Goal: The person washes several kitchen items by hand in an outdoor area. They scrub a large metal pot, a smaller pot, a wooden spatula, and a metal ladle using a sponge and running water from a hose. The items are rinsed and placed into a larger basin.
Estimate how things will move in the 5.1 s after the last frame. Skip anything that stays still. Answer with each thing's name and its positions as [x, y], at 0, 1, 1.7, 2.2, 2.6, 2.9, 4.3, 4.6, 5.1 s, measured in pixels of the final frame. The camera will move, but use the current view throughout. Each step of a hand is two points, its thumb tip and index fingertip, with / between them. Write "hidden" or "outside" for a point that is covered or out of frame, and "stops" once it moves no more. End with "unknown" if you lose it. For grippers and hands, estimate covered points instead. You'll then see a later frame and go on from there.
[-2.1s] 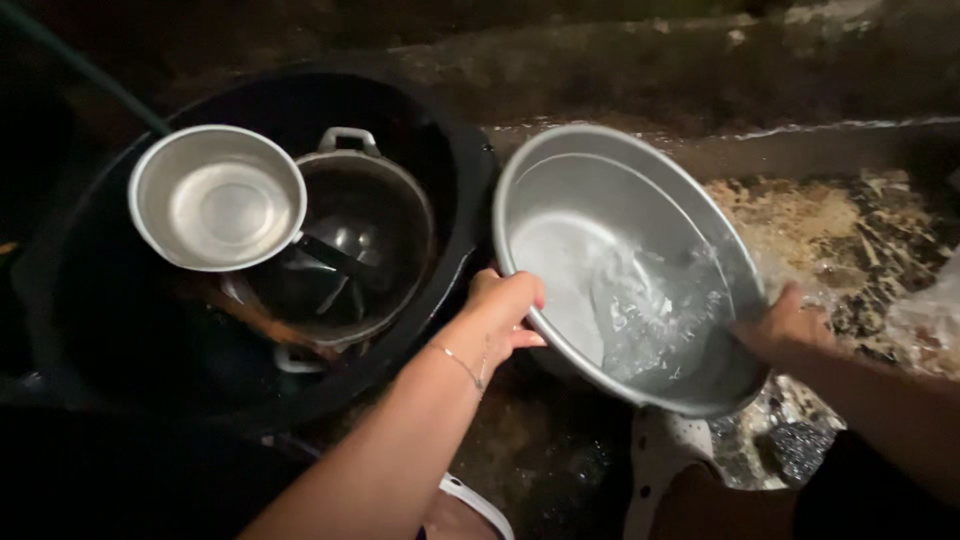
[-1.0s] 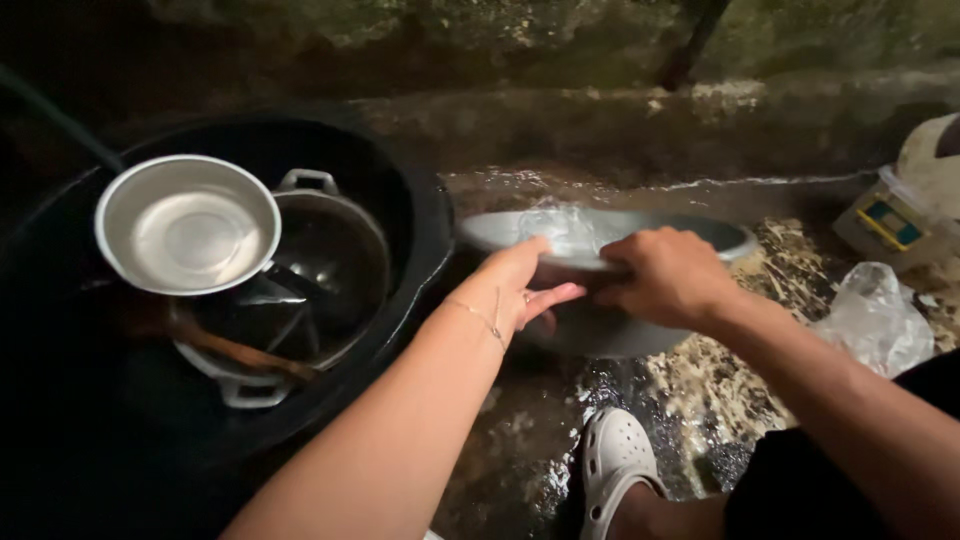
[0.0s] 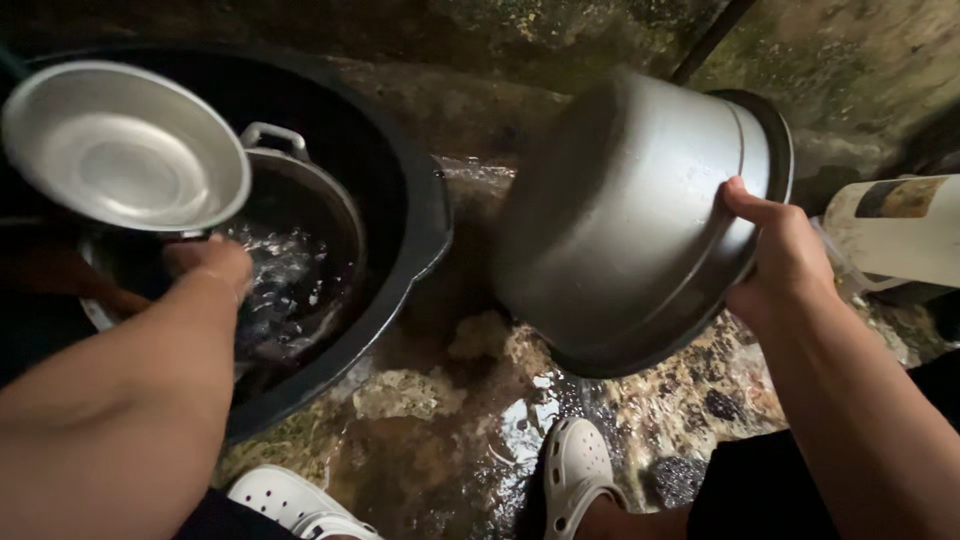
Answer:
large silver basin: [642, 225] [576, 242] [543, 231] [542, 230] [547, 231] [600, 220] [491, 314] stops
small saucepan with black handle: [127, 150] [309, 203] [415, 57] [452, 20] [468, 3] outside [110, 213] [130, 265] [172, 295]
left hand: [221, 235]/[204, 249] [308, 253]/[302, 268] [394, 147]/[385, 175] [410, 139]/[412, 158] [440, 124]/[421, 124] [403, 122]/[381, 148] [151, 313]/[120, 285] [145, 353]/[147, 341] [113, 350]/[95, 333]
right hand: [731, 180]/[715, 185] [655, 166]/[640, 182] [610, 128]/[599, 148] [609, 126]/[595, 145] [619, 127]/[610, 146] [711, 135]/[707, 152] [386, 290]/[381, 265] [203, 325]/[194, 324] [206, 326]/[216, 307]

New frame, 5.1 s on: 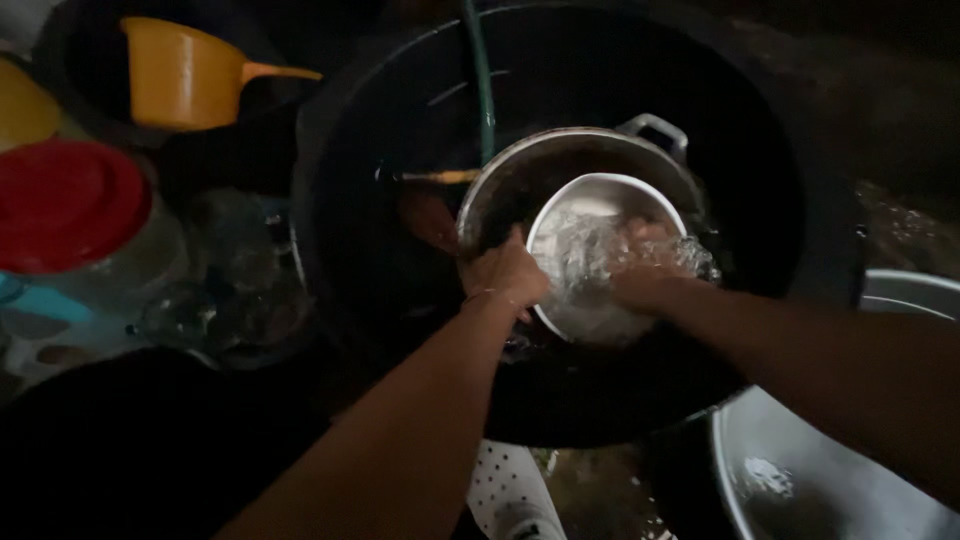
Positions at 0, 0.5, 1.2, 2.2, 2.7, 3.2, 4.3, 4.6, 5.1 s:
small saucepan with black handle: [606, 258] [624, 256] [668, 247] [954, 450] outside stops
wooden spatula: [442, 228] [442, 228] [442, 228] [497, 256] [609, 236] [534, 254] [625, 160] [921, 147] outside
left hand: [529, 278]/[515, 249] [551, 281]/[539, 295] [626, 121]/[606, 138] [560, 288]/[529, 284] [649, 284]/[650, 264] [493, 224]/[513, 230] [618, 144]/[653, 158] [856, 231]/[869, 259] [726, 283]/[701, 316]
right hand: [584, 282]/[591, 263] [578, 358]/[581, 307] [758, 145]/[714, 175] [865, 398]/[872, 391] [682, 296]/[706, 275] [639, 325]/[621, 285] [683, 265]/[692, 231] [812, 274]/[873, 266] [904, 460]/[910, 472]

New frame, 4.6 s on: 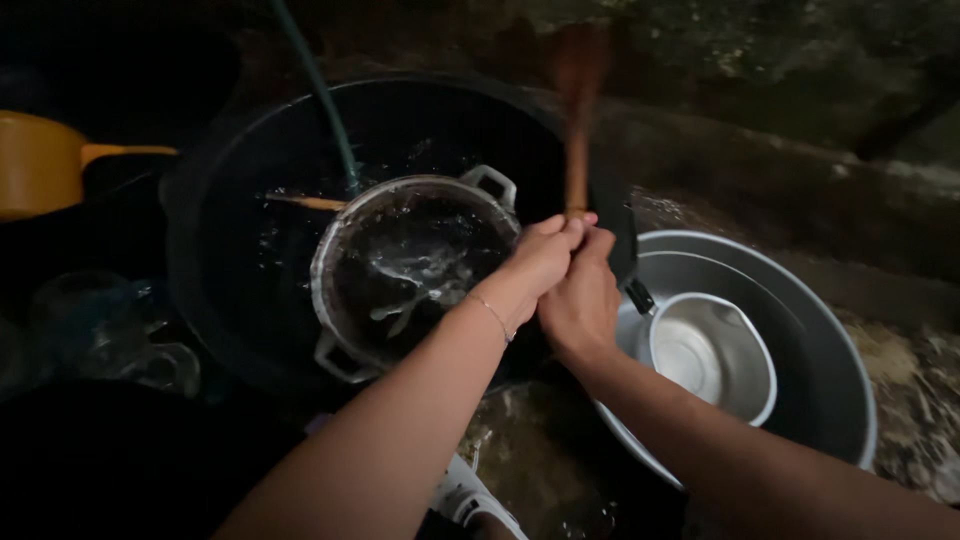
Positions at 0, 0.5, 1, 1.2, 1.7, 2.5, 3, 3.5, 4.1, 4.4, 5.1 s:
wooden spatula: [578, 158] [700, 402] [652, 416] stops
bunch of metal spoons: [417, 285] [417, 285] [423, 279] [420, 281] [487, 262] [488, 221] [489, 195] [734, 244] [682, 357] stops
metal ladle with wooden handle: [318, 202] [318, 202] [318, 202] [318, 202] [318, 202] [318, 202] [318, 202] [318, 202] [318, 202] [318, 202] [287, 184]
left hand: [574, 219]/[591, 236] [513, 276]/[506, 306] [413, 309]/[420, 282] [416, 303]/[422, 276] [482, 279]/[475, 266] [463, 350]/[454, 355] [472, 204]/[477, 225] [549, 267]/[537, 295] [392, 282]/[383, 275] [357, 246]/[326, 186] [282, 207]/[261, 219]
right hand: [548, 254]/[585, 240] [656, 372]/[670, 381] [532, 288]/[521, 267] [506, 322]/[503, 312] [483, 251]/[470, 269] [474, 337]/[482, 345] [470, 195]/[445, 201] [694, 196]/[683, 201] [662, 282]/[701, 263] [507, 312]/[502, 295] [492, 300]/[501, 299]

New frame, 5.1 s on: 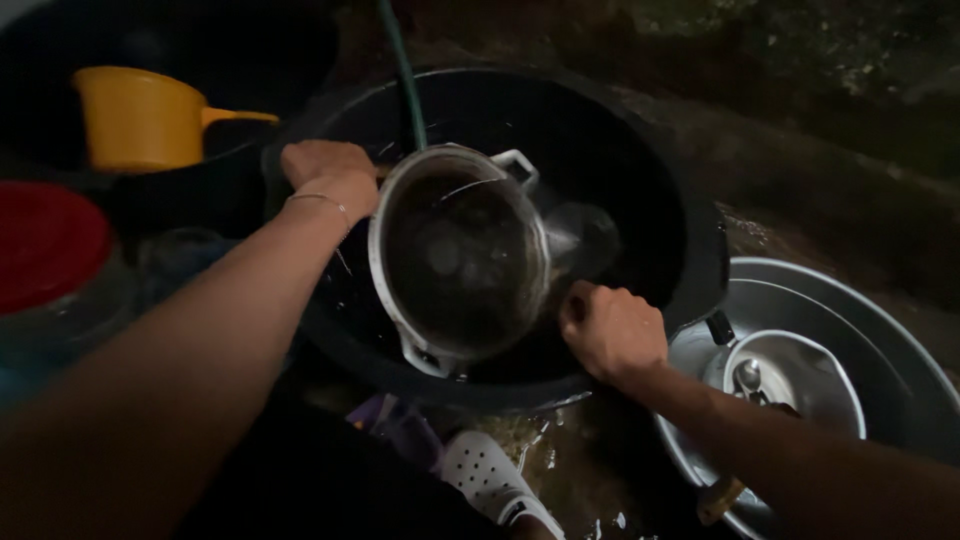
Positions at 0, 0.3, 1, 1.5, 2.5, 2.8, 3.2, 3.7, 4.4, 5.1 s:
large two-handled metal pot: [458, 255] [458, 255] [458, 255] [458, 255] [458, 255] [458, 255] [458, 255] [458, 255] [536, 270] [516, 257]
metal ladle with wooden handle: [382, 172] [327, 65] [510, 303] [444, 304] [576, 233] [637, 200] [783, 309] [846, 456] [809, 384] [809, 384]
left hand: [360, 192]/[340, 203] [309, 145]/[274, 117] [449, 323]/[437, 322] [515, 303]/[515, 299] [536, 307]/[533, 303] [643, 225]/[640, 219] [788, 295]/[747, 310] [613, 282]/[585, 281] [464, 294]/[465, 293] [532, 312]/[511, 304]
right hand: [562, 308]/[571, 307] [549, 311]/[565, 293] [593, 275]/[597, 277] [569, 274]/[564, 278] [575, 290]/[579, 264] [685, 298]/[695, 274] [785, 359]/[763, 356] [800, 469]/[805, 469] [604, 334]/[607, 328] [585, 341]/[590, 341]

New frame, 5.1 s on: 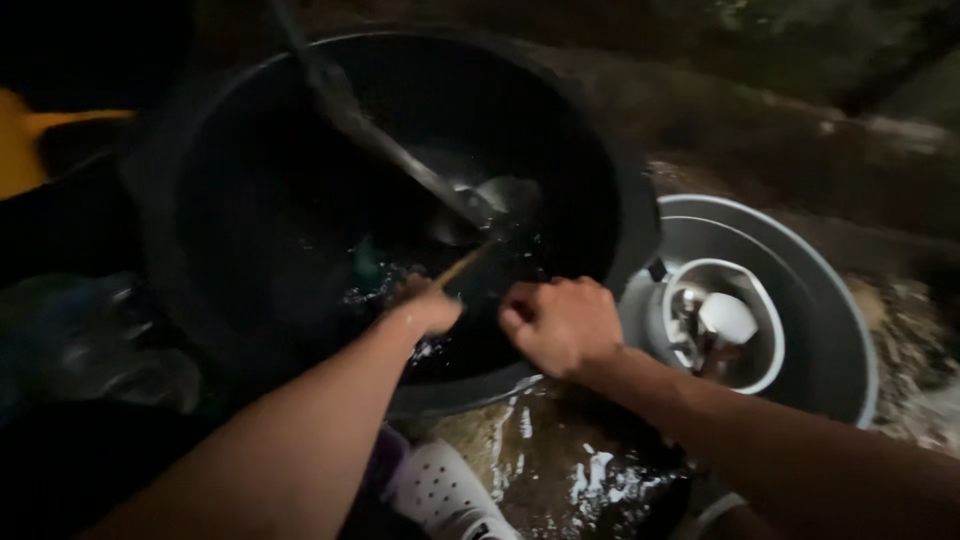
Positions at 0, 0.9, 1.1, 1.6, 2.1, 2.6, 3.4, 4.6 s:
large two-handled metal pot: [402, 158] [402, 158] [402, 158] [402, 158] [402, 158] [402, 158] [402, 158] [441, 251]
metal skimmer with wooden handle: [477, 252] [444, 254] [417, 274] [398, 297] [403, 288] [432, 294] [531, 183] [747, 327]
left hand: [452, 289]/[429, 285] [343, 243]/[325, 230] [415, 283]/[397, 271] [427, 310]/[423, 300] [435, 302]/[435, 305] [453, 318]/[443, 324] [539, 147]/[529, 125] [366, 242]/[373, 241]
right hand: [503, 313]/[510, 310] [523, 250]/[520, 250] [509, 273]/[508, 274] [506, 302]/[508, 305] [468, 302]/[480, 297] [464, 303]/[458, 302] [502, 217]/[483, 234] [503, 263]/[496, 277]

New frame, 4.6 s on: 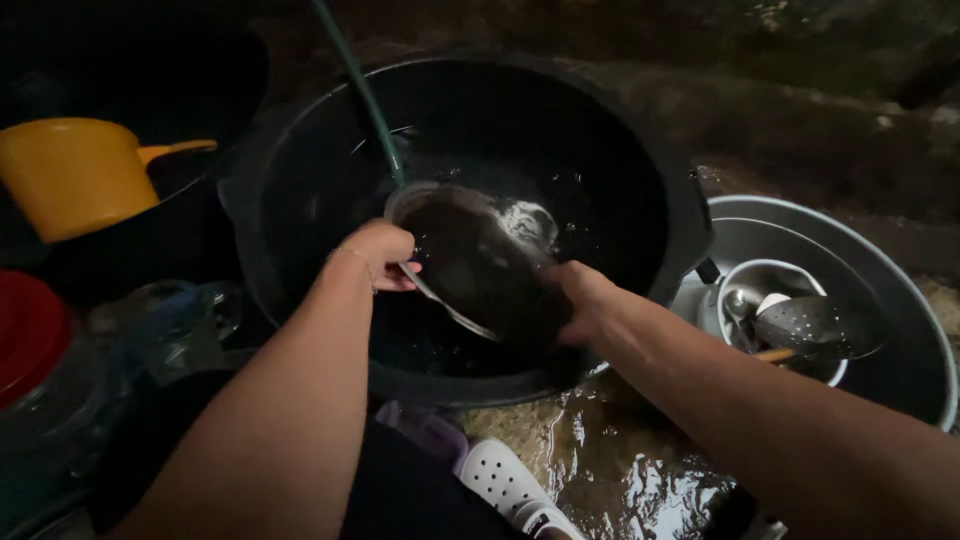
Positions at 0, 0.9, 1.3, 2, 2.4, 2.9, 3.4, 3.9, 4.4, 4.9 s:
large two-handled metal pot: [477, 264] [477, 255] [480, 253] [487, 251] [489, 247] [495, 250] [479, 249] [441, 266] [442, 254] [621, 288]
left hand: [404, 256]/[411, 256] [535, 321]/[518, 314] [540, 329]/[527, 324] [533, 306]/[528, 314] [530, 312]/[522, 313] [547, 306]/[539, 317] [505, 296]/[492, 280] [366, 251]/[345, 234] [341, 248]/[327, 228] [444, 213]/[417, 184]
right hand: [536, 274]/[530, 289] [538, 308]/[528, 307] [542, 311]/[525, 313] [541, 315]/[534, 316] [544, 311]/[539, 311] [546, 307]/[537, 308] [544, 304]/[531, 307] [519, 310]/[511, 316] [555, 264]/[554, 255] [693, 255]/[687, 251]

